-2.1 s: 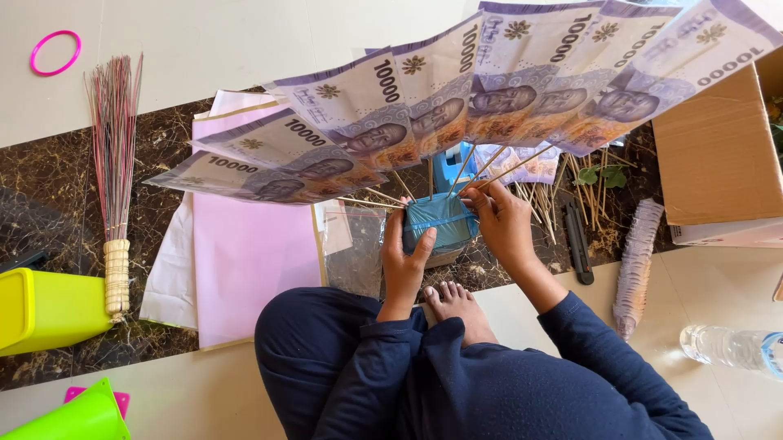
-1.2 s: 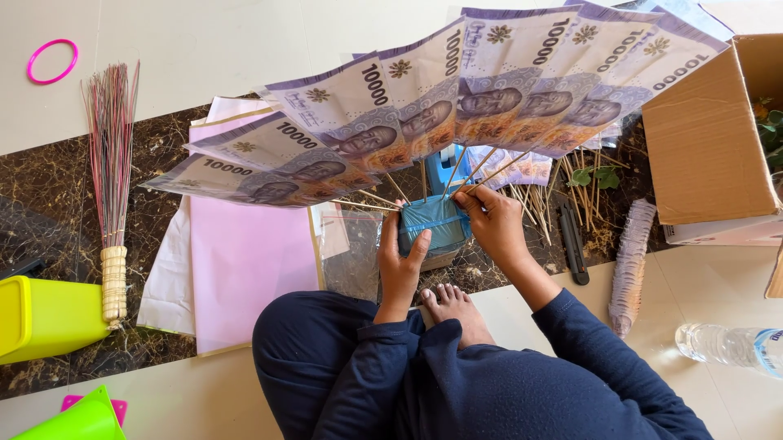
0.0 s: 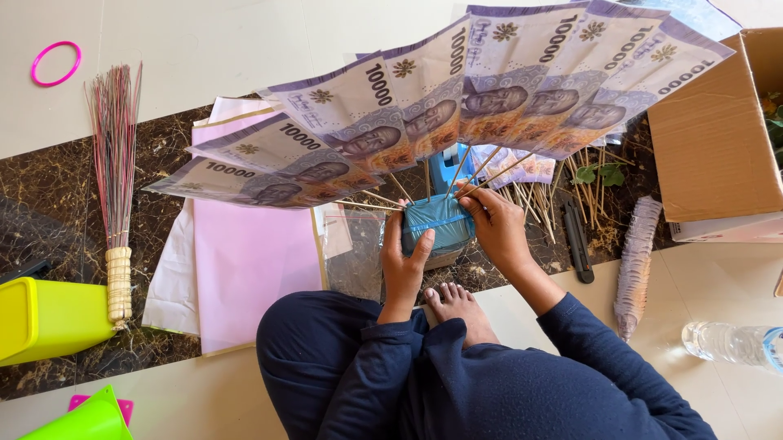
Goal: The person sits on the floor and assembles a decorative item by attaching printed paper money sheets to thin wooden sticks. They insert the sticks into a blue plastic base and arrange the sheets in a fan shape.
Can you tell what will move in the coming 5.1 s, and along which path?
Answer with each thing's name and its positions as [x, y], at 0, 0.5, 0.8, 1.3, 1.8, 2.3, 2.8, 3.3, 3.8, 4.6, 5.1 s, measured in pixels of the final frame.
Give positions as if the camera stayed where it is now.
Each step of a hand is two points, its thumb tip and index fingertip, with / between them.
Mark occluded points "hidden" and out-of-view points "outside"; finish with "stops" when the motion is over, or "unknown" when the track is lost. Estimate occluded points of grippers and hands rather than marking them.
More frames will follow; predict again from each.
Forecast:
blue-topped bouquet base with money fan: [437, 225] [436, 226] [435, 225] [433, 227] [437, 224] [425, 223] [419, 219] [388, 217] [363, 202] [367, 209] [366, 211]
10000 banknote on a wooden stick: [607, 110] [606, 108] [612, 110] [613, 112] [614, 93] [576, 67] [542, 50] [482, 38] [459, 55] hidden hidden
left hand: [429, 230]/[401, 199] [427, 231]/[399, 198] [426, 230]/[395, 199] [443, 258]/[391, 209] [450, 253]/[393, 211] [437, 246]/[376, 210] [433, 241]/[372, 208] [414, 230]/[345, 208] [393, 210]/[327, 183] [398, 216]/[332, 191] [396, 217]/[335, 195]
right hand: [461, 197]/[456, 194] [573, 209]/[576, 201] [591, 215]/[594, 208] [514, 217]/[516, 210] [470, 247]/[464, 219] [460, 249]/[449, 231] [466, 228]/[460, 198] [485, 211]/[484, 203] [466, 164]/[471, 172] [476, 190]/[484, 191] [487, 201]/[490, 202]

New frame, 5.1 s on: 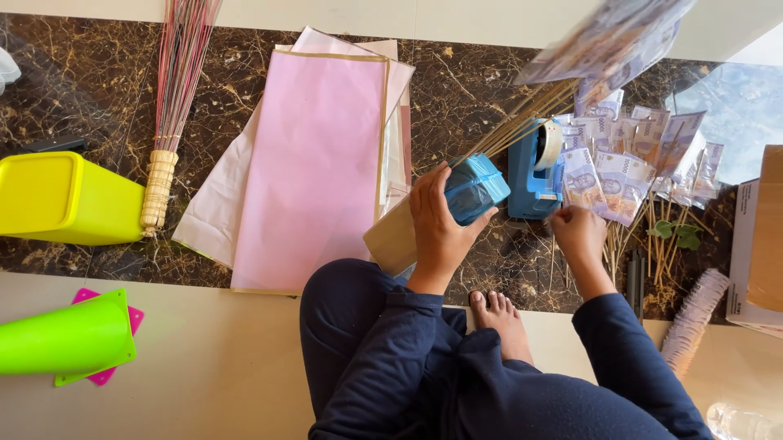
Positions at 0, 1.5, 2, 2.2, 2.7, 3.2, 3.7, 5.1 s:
blue-topped bouquet base with money fan: [471, 192] [486, 201] stops
strip of clear tape: [553, 199] [472, 182] [477, 181] [478, 181] [484, 181] [488, 182] stops
left hand: [496, 208]/[448, 166] [498, 215]/[476, 200] [498, 215]/[478, 199] [498, 217]/[478, 198] [497, 219]/[479, 201] [500, 221]/[489, 189] [500, 221]/[491, 191] [499, 221]/[489, 202]
right hand: [553, 218]/[554, 220] [479, 176]/[482, 179] [489, 178]/[490, 182] [487, 179]/[491, 179] [497, 173]/[494, 174] [494, 172]/[492, 176] [493, 172]/[493, 175] [500, 179]/[499, 182]

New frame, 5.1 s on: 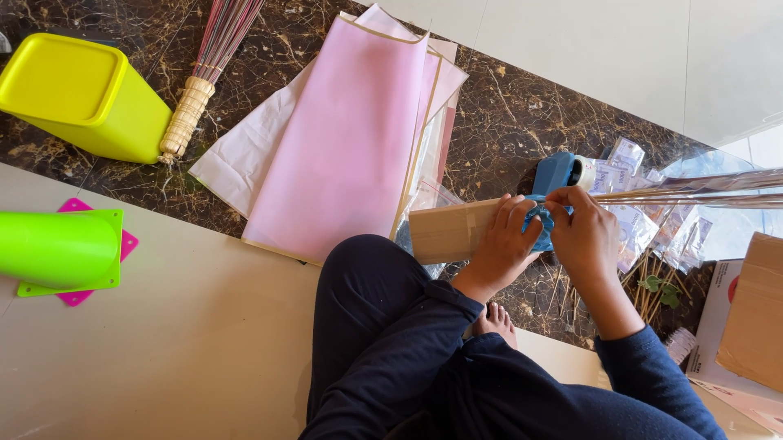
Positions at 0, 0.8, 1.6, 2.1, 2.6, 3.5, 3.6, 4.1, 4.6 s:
blue-topped bouquet base with money fan: [535, 224] [532, 224] [532, 223] [530, 225] [531, 222] [542, 217] [548, 215] [576, 215] [584, 226]
left hand: [536, 242]/[538, 222] [539, 243]/[541, 231] [537, 239]/[540, 233] [537, 238]/[541, 234] [540, 238]/[552, 228] [548, 236]/[544, 213] [550, 235]/[541, 207] [554, 241]/[527, 183] [541, 247]/[528, 188]
right hand: [553, 203]/[551, 206] [551, 199]/[550, 202] [549, 197]/[550, 201] [549, 199]/[550, 201] [548, 203]/[545, 207] [547, 214]/[555, 198] [559, 234]/[563, 215] [619, 271]/[623, 260] [579, 298]/[580, 295]

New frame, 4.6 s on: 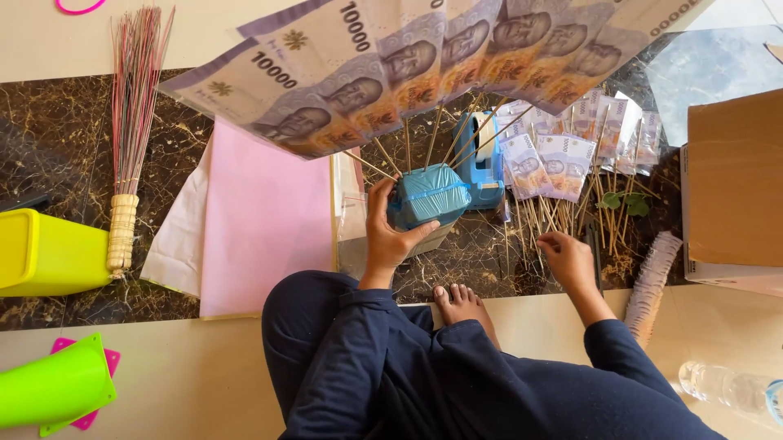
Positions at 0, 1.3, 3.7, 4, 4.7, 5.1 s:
blue-topped bouquet base with money fan: [431, 199] [442, 204] stops
10000 banknote on a wooden stick: [602, 59] [626, 96] stops
left hand: [436, 224]/[396, 177] [445, 239]/[406, 178] outside outside/[327, 439] outside [273, 381]/[286, 368]
right hand: [538, 245]/[539, 241] [512, 244]/[520, 236] [543, 246]/[548, 250] [573, 236]/[576, 231] [509, 253]/[508, 250] [572, 230]/[566, 212]

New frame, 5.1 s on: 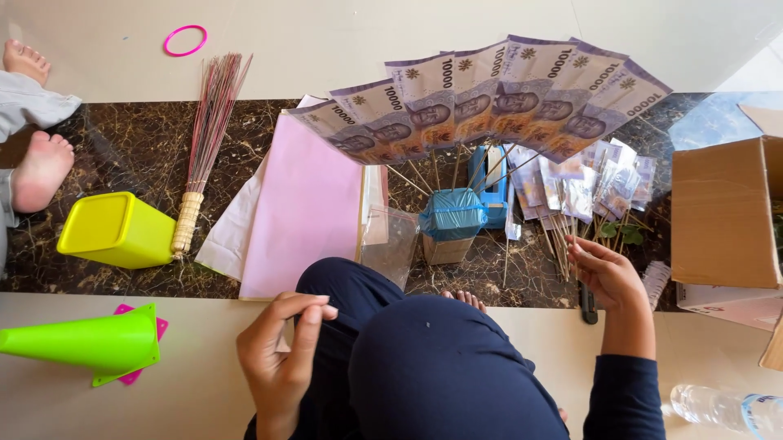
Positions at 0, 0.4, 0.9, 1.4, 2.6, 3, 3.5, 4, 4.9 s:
blue-topped bouquet base with money fan: [453, 216] [453, 216] [453, 216] [453, 216] [470, 213] stops
10000 banknote on a wooden stick: [592, 123] [592, 123] [592, 123] [592, 123] [609, 117] [611, 116] stops
10000 banknote on a wooden stick: [573, 183] outside [586, 90] [324, 205] [320, 200] [329, 196] [349, 177] [359, 174] [366, 167]
left hand: [315, 307]/[325, 300] [397, 303]/[405, 302] [440, 294]/[446, 280] [440, 257]/[441, 255] [414, 203]/[413, 195] [418, 205]/[418, 196] [434, 198]/[435, 192] [437, 197]/[439, 192] [438, 197]/[441, 193]
right hand: [574, 253]/[570, 238] [654, 251]/[659, 233] [557, 268]/[551, 251] [447, 267]/[440, 258] [476, 234]/[476, 205] [479, 234]/[480, 205] stops

